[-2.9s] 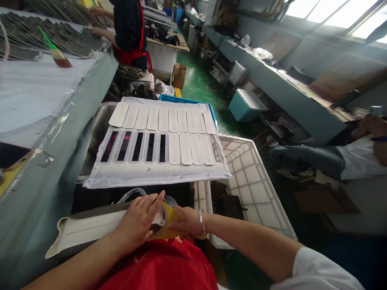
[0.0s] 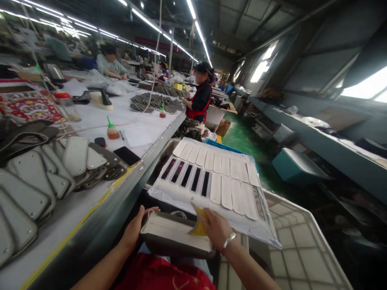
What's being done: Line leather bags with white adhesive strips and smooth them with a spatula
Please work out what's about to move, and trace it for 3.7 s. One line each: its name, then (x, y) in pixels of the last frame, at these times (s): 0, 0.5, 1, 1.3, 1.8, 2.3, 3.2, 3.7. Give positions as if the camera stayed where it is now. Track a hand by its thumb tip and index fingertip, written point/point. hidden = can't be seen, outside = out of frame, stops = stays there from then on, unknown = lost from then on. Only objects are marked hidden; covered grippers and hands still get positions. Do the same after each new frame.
olive leather bag with white strip: (177, 237) (177, 228) (180, 237) (182, 239) (182, 239) (182, 239) (174, 231) (170, 233)
yellow plastic spatula: (200, 222) (156, 197) (158, 195) (158, 197) (162, 196) (168, 202) (199, 228) (177, 261)
left hand: (144, 205)/(155, 207) (142, 192)/(153, 198) (147, 203)/(150, 215) (147, 205)/(148, 217) (150, 208)/(152, 218) (154, 204)/(152, 216) (151, 203)/(160, 208) (152, 218)/(156, 214)
right hand: (203, 216)/(202, 212) (141, 200)/(148, 198) (145, 207)/(145, 206) (144, 208)/(146, 207) (142, 207)/(149, 206) (147, 204)/(154, 206) (195, 207)/(199, 219) (174, 254)/(177, 261)

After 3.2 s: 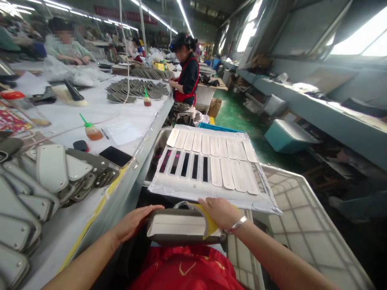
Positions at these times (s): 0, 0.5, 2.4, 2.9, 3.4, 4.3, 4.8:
olive leather bag with white strip: (181, 226) (179, 230) (191, 224) (192, 226) (192, 225) (175, 233) (189, 228)
yellow plastic spatula: (207, 221) (191, 254) hidden (142, 262) (148, 254) (173, 200) (152, 193)
left hand: (152, 206)/(163, 207) (155, 221)/(159, 215) (158, 203)/(163, 207) (175, 208)/(170, 213) (177, 207)/(170, 207) (149, 228)/(154, 211) (149, 224)/(154, 210)
right hand: (200, 200)/(206, 211) (186, 255)/(190, 260) unknown

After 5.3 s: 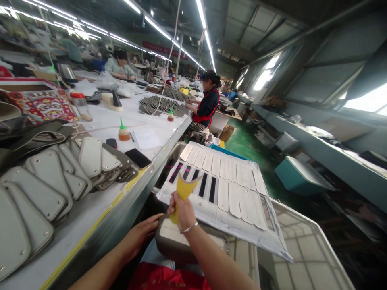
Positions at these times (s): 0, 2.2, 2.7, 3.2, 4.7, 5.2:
olive leather bag with white strip: (184, 241) hidden (188, 226) stops
yellow plastic spatula: (181, 196) (86, 221) stops
olive leather base panel with metal studs: hidden outside (81, 255) (189, 262) (194, 235) (194, 237)
left hand: (160, 221)/(166, 214) outside unknown
right hand: (173, 191)/(171, 197) (93, 235)/(110, 224) (185, 255)/(172, 240) (226, 273)/(223, 272) (232, 246)/(235, 252) (231, 248)/(234, 256)

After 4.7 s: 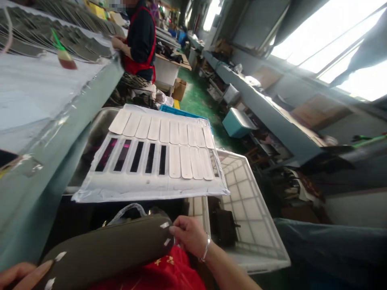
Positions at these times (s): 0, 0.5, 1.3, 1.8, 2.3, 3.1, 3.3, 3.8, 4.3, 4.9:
olive leather base panel with metal studs: (109, 250) (110, 251) (107, 259) (109, 257) (109, 261) (111, 254) (97, 252) (100, 249) (95, 252) (101, 247)
right hand: (169, 229)/(173, 232) (169, 230)/(173, 235) (169, 231)/(172, 239) (170, 232)/(173, 239) (171, 234)/(175, 239) (164, 224)/(172, 216) (101, 266)/(112, 217) outside/(61, 236) outside/(61, 237) outside/(52, 245)

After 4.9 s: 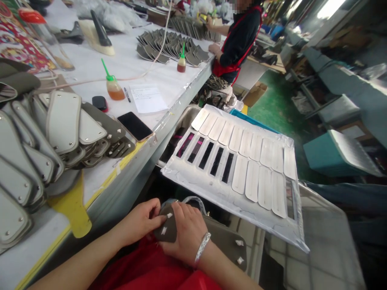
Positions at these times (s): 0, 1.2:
left hand: (166, 215)/(156, 216) (194, 258)/(195, 218)
right hand: (161, 239)/(169, 210) (202, 232)/(209, 229)

